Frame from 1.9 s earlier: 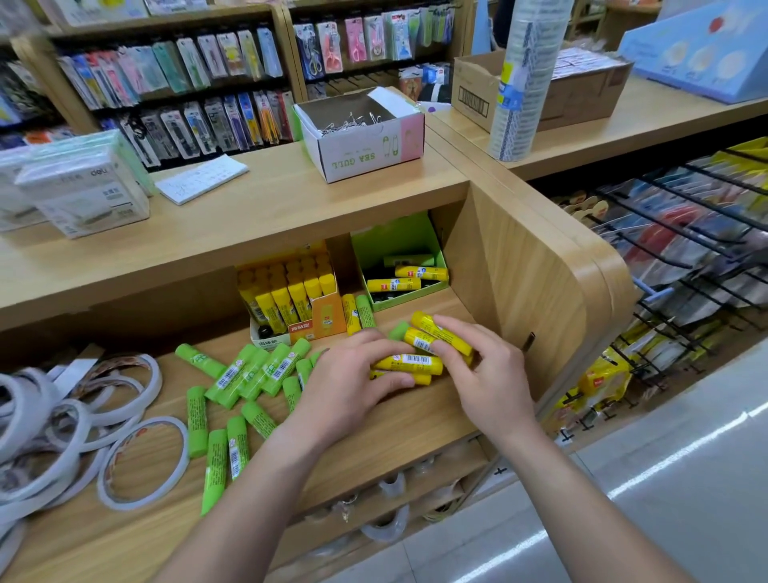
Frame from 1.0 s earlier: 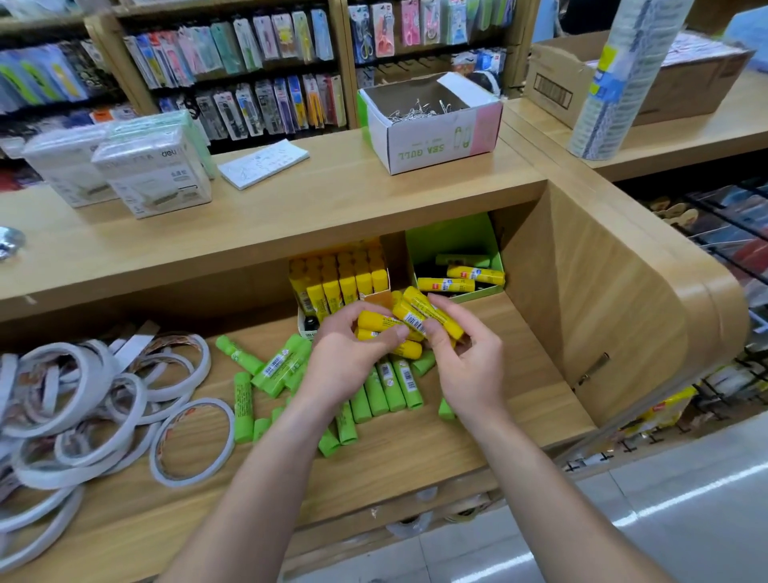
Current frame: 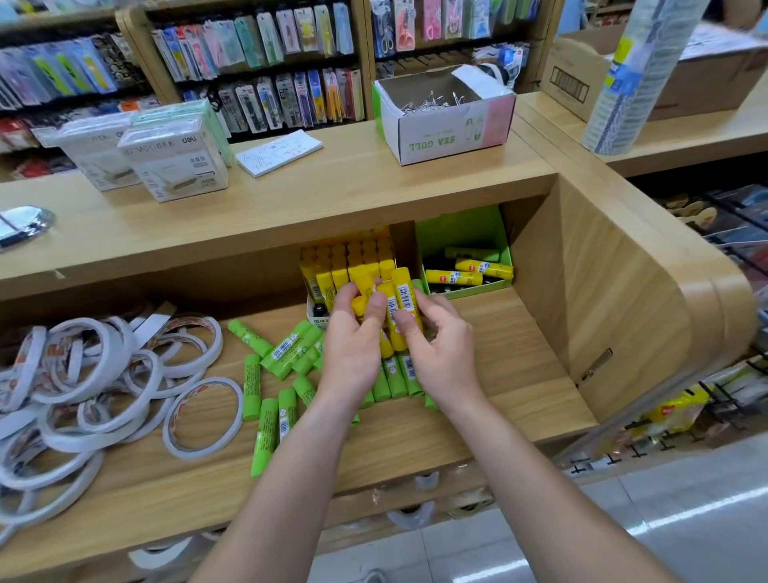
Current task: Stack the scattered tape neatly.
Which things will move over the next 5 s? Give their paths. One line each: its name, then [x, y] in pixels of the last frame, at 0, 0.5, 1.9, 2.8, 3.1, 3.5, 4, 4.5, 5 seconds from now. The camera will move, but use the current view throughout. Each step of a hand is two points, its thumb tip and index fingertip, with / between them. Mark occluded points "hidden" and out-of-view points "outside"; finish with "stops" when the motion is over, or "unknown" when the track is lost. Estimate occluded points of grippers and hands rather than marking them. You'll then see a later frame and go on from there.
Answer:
bunch of yellow glue sticks: [384, 307] [375, 309] [347, 315] [298, 347] [312, 351] [320, 349] [308, 342] [246, 322] [247, 324]
yellow glue stick: [405, 299] [405, 299] [405, 299] [405, 299] [421, 327] [435, 335] [378, 320] [328, 283] [319, 295]
green glue stick: [420, 299] [420, 299] [420, 299] [420, 299] [433, 313] stops
green glue stick: hidden hidden [482, 341] [503, 310] stops
left hand: [384, 286]/[380, 279] [383, 299]/[372, 282] [368, 303]/[350, 285] [322, 335]/[304, 318] [337, 342]/[319, 325] [344, 337]/[326, 317] [331, 328]/[313, 312] [270, 306]/[251, 297] [268, 307]/[250, 298]
right hand: [398, 307]/[401, 285] [398, 312]/[401, 294] [471, 347]/[474, 325] [395, 342]/[398, 308] [434, 363]/[436, 346] [440, 356]/[447, 342] [383, 335]/[382, 310] [333, 289]/[326, 266] [313, 296]/[312, 280]

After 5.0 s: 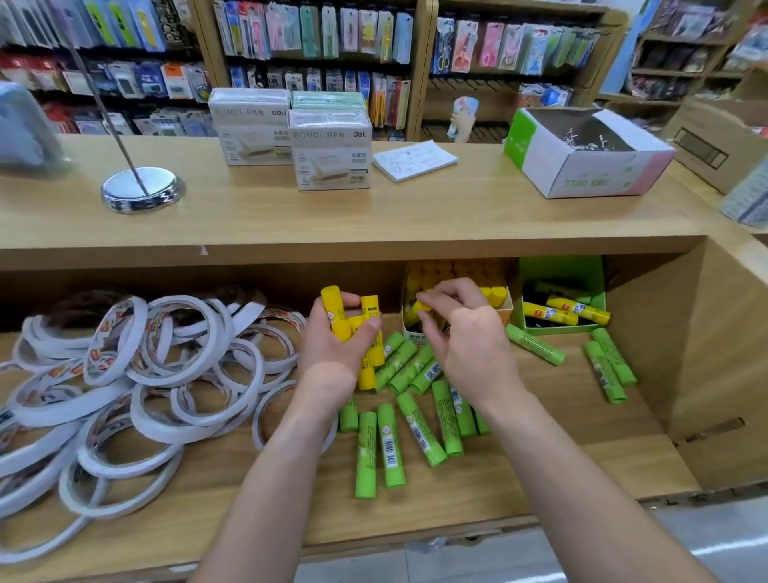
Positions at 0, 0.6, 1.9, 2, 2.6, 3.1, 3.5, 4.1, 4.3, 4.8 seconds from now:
bunch of yellow glue sticks: [354, 329] [353, 327] [422, 330] [422, 327] [422, 324] [418, 326] [415, 325] [412, 324] [415, 325] [427, 326]
yellow glue stick: hidden hidden [557, 305] [549, 303] [541, 290] [499, 298] stops
left hand: [377, 314]/[361, 302] [374, 315]/[359, 303] [446, 323]/[440, 309] [448, 320]/[440, 306] [447, 320]/[441, 304] [443, 321]/[437, 306] [441, 319]/[435, 306] [438, 319]/[432, 303] [443, 317]/[436, 301] [455, 318]/[455, 295]
right hand: [426, 311]/[424, 294] [423, 314]/[422, 289] [545, 300]/[551, 292] [538, 297]/[544, 292] [559, 288]/[563, 264] [507, 302]/[504, 296] [498, 302]/[493, 296] [508, 318]/[500, 302] [503, 329]/[498, 300] [444, 363]/[457, 332]

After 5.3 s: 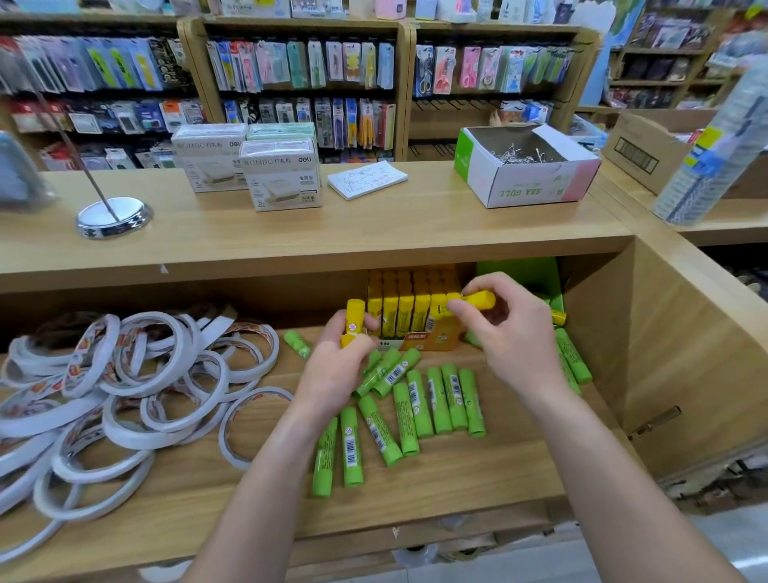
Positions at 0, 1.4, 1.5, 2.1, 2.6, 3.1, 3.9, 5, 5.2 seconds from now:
bunch of yellow glue sticks: [354, 328] [358, 327] [359, 327] [361, 330] [375, 333] hidden hidden hidden hidden
yellow glue stick: [463, 304] [434, 313] [434, 312] [434, 312] [436, 309] hidden hidden hidden hidden
yellow glue stick: hidden hidden hidden hidden hidden [355, 351] [348, 338] [363, 337] [387, 341]
left hand: [373, 340]/[378, 329] [365, 337]/[366, 313] [365, 338]/[366, 313] [369, 339]/[369, 320] [390, 344]/[387, 324] [395, 345]/[387, 328] [361, 328]/[354, 298] [362, 338]/[361, 301] [387, 342]/[374, 297]
right hand: [454, 301]/[464, 299] [443, 312]/[441, 303] [441, 315]/[439, 301] [444, 315]/[448, 309] [440, 328]/[445, 298] [429, 325]/[440, 307] [429, 319]/[422, 300] [429, 326]/[423, 305] [395, 324]/[391, 303]

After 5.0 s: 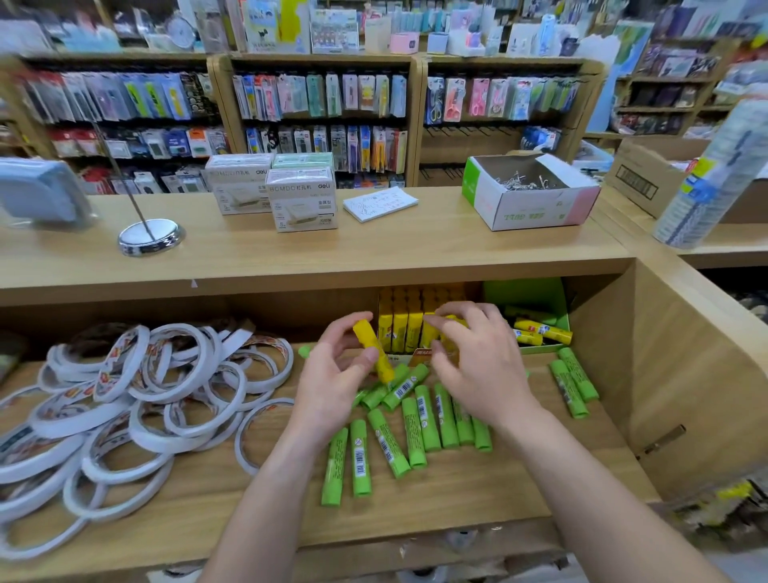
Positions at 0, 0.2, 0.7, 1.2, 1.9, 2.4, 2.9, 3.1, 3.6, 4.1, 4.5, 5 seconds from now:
yellow glue stick: [373, 351] [396, 354] [423, 325] [414, 332] [413, 333] hidden hidden hidden hidden hidden hidden hidden
yellow glue stick: hidden [519, 336] [519, 336] [519, 336] [519, 336] [519, 336] [519, 332] [519, 330] [519, 326] [392, 369] [367, 361] [350, 350]
yellow glue stick: [544, 331] [544, 331] [544, 331] [544, 331] [544, 331] [544, 331] [542, 335] [550, 333] [562, 338] [484, 372] [410, 358] [418, 331]
left hand: [373, 352]/[373, 316] [396, 356]/[384, 312] [392, 358]/[388, 340] [388, 357]/[387, 347] [384, 358]/[386, 346] [527, 348]/[529, 320] [505, 336]/[511, 324] [514, 342]/[518, 324] [524, 327]/[537, 304] [403, 352]/[411, 322] [400, 355]/[400, 345] [359, 354]/[369, 326]
right hand: [437, 342]/[431, 322] [404, 338]/[401, 319] [422, 325]/[424, 309] [421, 333]/[422, 322] [416, 362]/[415, 322] [539, 353]/[553, 321] [554, 352]/[547, 331] [544, 357]/[534, 321] [554, 348]/[553, 335] [485, 389]/[478, 360] [411, 380]/[409, 348] [421, 333]/[432, 306]

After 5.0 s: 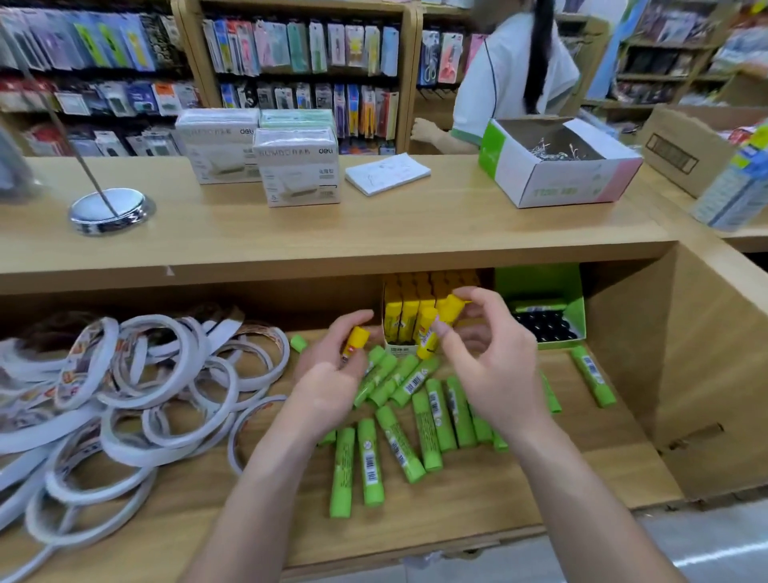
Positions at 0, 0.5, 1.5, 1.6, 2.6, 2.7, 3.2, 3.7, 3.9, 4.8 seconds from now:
yellow glue stick: [355, 341] [364, 350] [356, 329] [369, 332] [391, 322] [392, 323] [397, 327] hidden hidden hidden
yellow glue stick: [439, 326] [409, 319] [410, 322] [410, 320] hidden hidden hidden hidden hidden hidden
bunch of green glue sticks: hidden hidden hidden hidden hidden hidden [363, 457] [371, 453] [362, 461] [412, 430]
left hand: [365, 346]/[376, 315] [370, 353]/[381, 316] [355, 335]/[358, 296] [368, 342]/[370, 305] [377, 358]/[380, 334] [369, 353]/[377, 333] [399, 473]/[361, 425] [386, 467]/[357, 415] [377, 479]/[341, 432] [430, 424]/[423, 411]
right hand: [439, 325]/[453, 295] [413, 324]/[415, 302] [421, 332]/[415, 305] [410, 327]/[406, 291] [399, 322]/[400, 310] [398, 325]/[398, 312] [449, 430]/[461, 392] [459, 448]/[454, 411] [414, 458]/[416, 422] [437, 444]/[426, 418]

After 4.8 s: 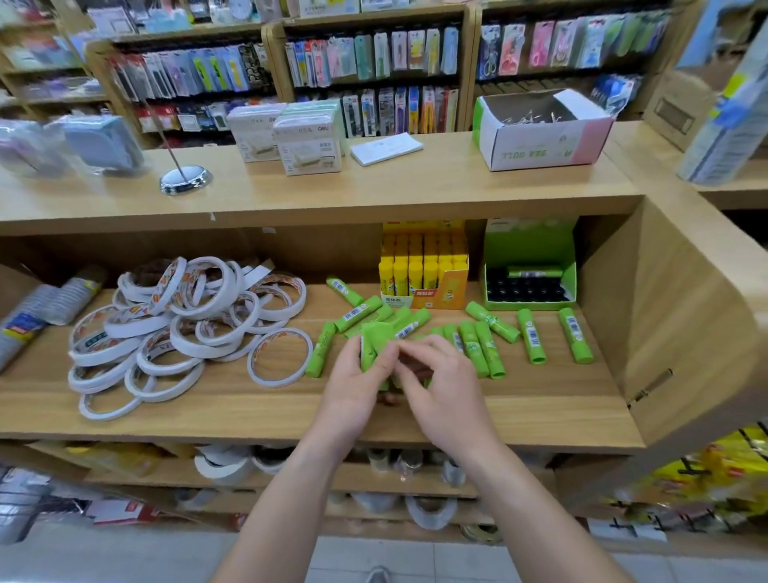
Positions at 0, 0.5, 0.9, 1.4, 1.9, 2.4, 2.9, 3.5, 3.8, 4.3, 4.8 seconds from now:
bunch of green glue sticks: [378, 349] [397, 345] [410, 336] [411, 343] [412, 332] [433, 302] [428, 302] [429, 303] [431, 300] [459, 311] [432, 294]
green glue stick: hidden hidden [447, 366] [449, 362] [496, 331] [507, 256] [499, 253] hidden hidden hidden hidden
green glue stick: hidden hidden hidden hidden hidden hidden hidden hidden hidden [487, 306] [530, 272]
left hand: [392, 345]/[393, 339] [416, 350]/[393, 348] [427, 340]/[401, 332] [437, 355]/[416, 342] [437, 345]/[416, 329] [454, 311]/[420, 283] [450, 316]/[420, 285] [452, 315]/[427, 290] [455, 314]/[430, 285] [486, 326]/[468, 303] [459, 306]/[440, 285]
right hand: [396, 361]/[390, 341] [435, 376]/[457, 347] [432, 380]/[446, 339] [445, 377]/[451, 334] [493, 340]/[508, 317] [508, 259]/[517, 243] [498, 260]/[501, 250] [504, 271]/[500, 258] [496, 272]/[503, 252] [482, 305]/[493, 283] [542, 270]/[552, 251]

